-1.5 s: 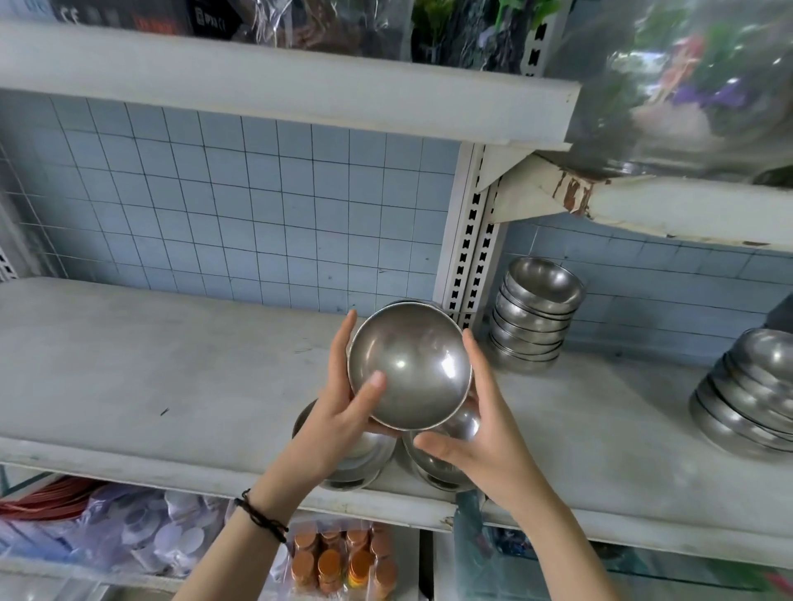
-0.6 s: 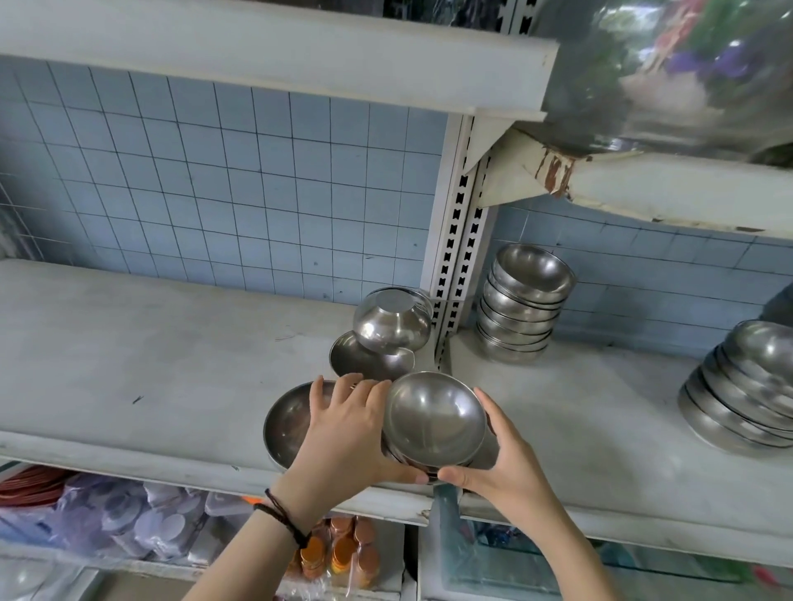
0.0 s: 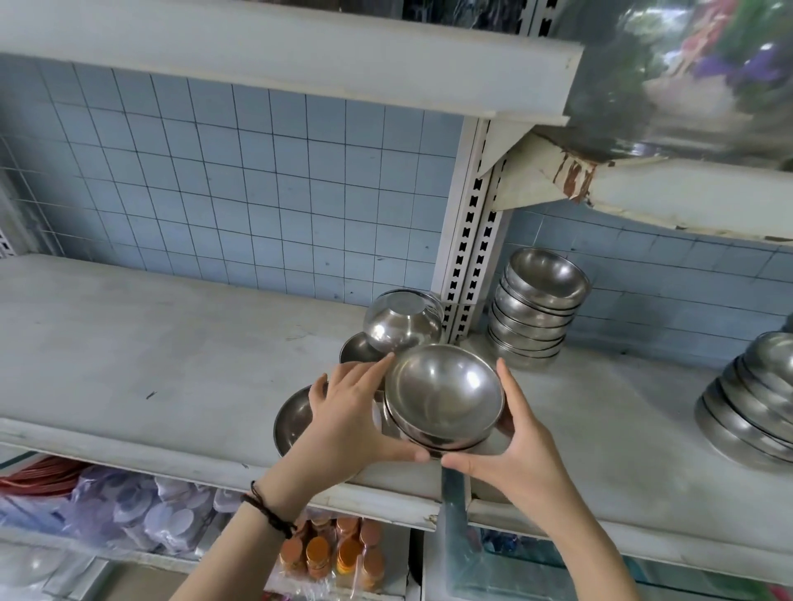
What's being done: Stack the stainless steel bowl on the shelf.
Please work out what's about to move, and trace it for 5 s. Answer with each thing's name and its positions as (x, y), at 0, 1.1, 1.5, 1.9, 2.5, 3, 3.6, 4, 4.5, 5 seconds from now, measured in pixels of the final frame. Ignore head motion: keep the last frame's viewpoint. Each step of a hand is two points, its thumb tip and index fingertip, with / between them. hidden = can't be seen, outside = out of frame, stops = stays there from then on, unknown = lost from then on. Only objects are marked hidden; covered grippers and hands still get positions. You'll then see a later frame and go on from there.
stainless steel bowl: (444, 394) (329, 406) (327, 409) (327, 409) (327, 409) (327, 409) (327, 409) (327, 409) hidden hidden
stainless steel bowl: (441, 440) (297, 460) hidden hidden hidden hidden hidden hidden hidden hidden
stainless steel bowl: (403, 322) (403, 322) (403, 322) (403, 322) (403, 304) (395, 302) (371, 278) (333, 345) (329, 389) (324, 394)
left hand: (429, 460)/(396, 348) (292, 454)/(290, 371) (313, 343)/(323, 300) (376, 336)/(375, 279) (387, 324)/(391, 272) (364, 340)/(382, 252) (344, 342)/(352, 231) (303, 392)/(324, 294) (303, 439)/(321, 344) (274, 365)/(302, 334)
right hand: (444, 471)/(505, 354) (336, 468)/(386, 365) (413, 375)/(428, 314) (402, 343)/(429, 285) (400, 329)/(427, 279) (427, 261)/(399, 292) (370, 339)/(415, 237) (342, 397)/(381, 303) (334, 436)/(372, 342) (348, 426)/(369, 349)

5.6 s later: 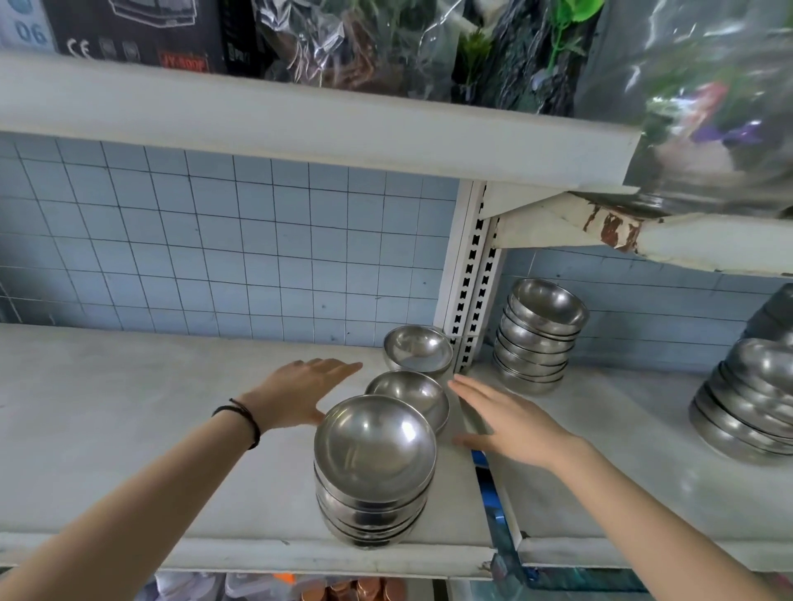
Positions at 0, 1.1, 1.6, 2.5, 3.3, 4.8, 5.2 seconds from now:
stainless steel bowl: (409, 397) (407, 336) (381, 373) (378, 437) stops
stainless steel bowl: (418, 351) (418, 351) (418, 351) (418, 351) (418, 351) (401, 315) (379, 391)
left hand: (344, 419)/(362, 357) (371, 375)/(392, 307) (355, 415)/(362, 334) (326, 381)/(335, 347) (386, 368)/(376, 320) (401, 354)/(380, 274) (381, 452)/(351, 337)
right hand: (458, 434)/(446, 374) (430, 383)/(433, 315) (407, 428)/(418, 339) (454, 418)/(449, 366) (449, 386)/(454, 342) (416, 359)/(469, 277) (395, 457)/(448, 339)

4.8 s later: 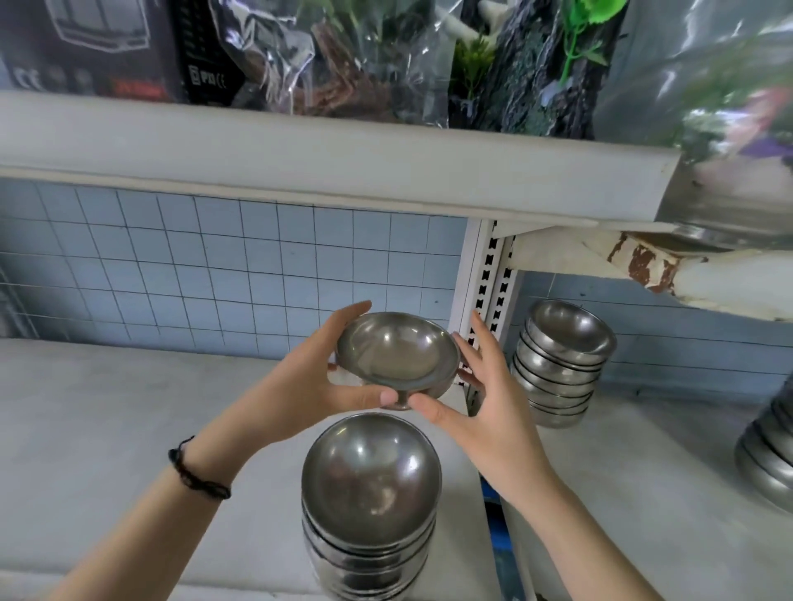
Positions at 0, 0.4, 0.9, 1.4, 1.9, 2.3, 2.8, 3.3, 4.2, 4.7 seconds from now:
stack of shallow steel bowls: (369, 568) (369, 568) (367, 545) (384, 472) (410, 373) stops
stainless steel bowl: (396, 356) (366, 447) (367, 467) (385, 406) (413, 326) stops
left hand: (395, 400)/(377, 305) (366, 521)/(341, 379) outside/(292, 448) (396, 534)/(338, 395) (413, 404)/(386, 323) (410, 410)/(385, 331) (369, 442)/(358, 407) (459, 501)/(444, 439) (589, 376)/(518, 331) (580, 366)/(529, 333)
right hand: (413, 405)/(475, 310) (380, 530)/(449, 383) outside/(456, 455) (369, 538)/(442, 402) (401, 404)/(448, 324) (405, 411)/(448, 334) (441, 435)/(462, 385) (544, 506)/(554, 450) (592, 386)/(615, 343) (586, 387)/(612, 339)

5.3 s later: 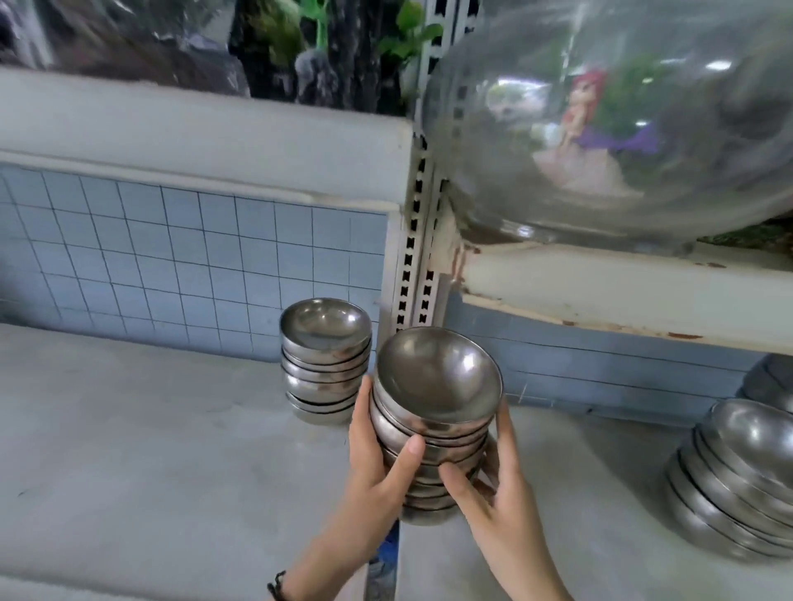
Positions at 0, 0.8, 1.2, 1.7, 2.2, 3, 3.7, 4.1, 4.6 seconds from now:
stack of rounded steel bowls: (432, 424) (205, 342) (219, 335) (223, 334) (232, 337) stops
stack of rounded steel bowls: (736, 481) (736, 481) (736, 481) (736, 481) (736, 481) (736, 481) (717, 469) (714, 469) (701, 477)
left hand: (416, 437)/(371, 372) (156, 344)/(147, 295) (182, 338)/(176, 298) (182, 334)/(188, 309) (193, 452)/(184, 425) outside/(671, 520) (764, 458)/(691, 411) (755, 467)/(710, 425) (744, 485)/(680, 430)
right hand: (437, 479)/(497, 397) (181, 362)/(247, 313) (194, 351)/(252, 309) (203, 367)/(248, 326) (236, 459)/(276, 429) outside outside outside outside/(784, 448)

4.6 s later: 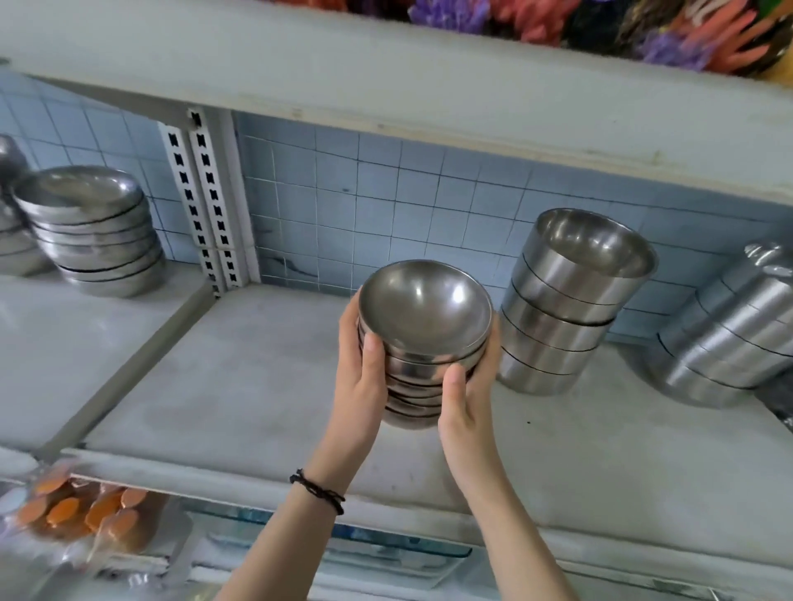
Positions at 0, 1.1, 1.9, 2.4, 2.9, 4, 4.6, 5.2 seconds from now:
stack of rounded steel bowls: (423, 342) outside outside outside outside stops
left hand: (373, 323)/(373, 286) outside outside outside outside outside (341, 383)/(367, 338) (534, 307)/(501, 264)
right hand: (447, 351)/(485, 309) outside outside outside outside outside/(3, 474) (348, 408)/(409, 376) (557, 330)/(624, 315)

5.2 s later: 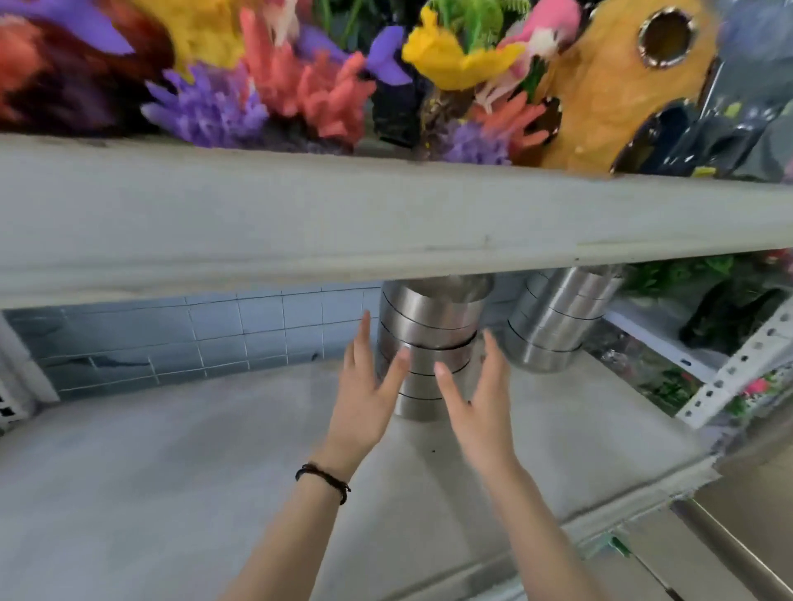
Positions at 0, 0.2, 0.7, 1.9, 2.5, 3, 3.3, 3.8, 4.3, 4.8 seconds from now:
right hand: (437, 361)/(486, 326) (441, 358)/(488, 317) (439, 353)/(469, 306) unknown

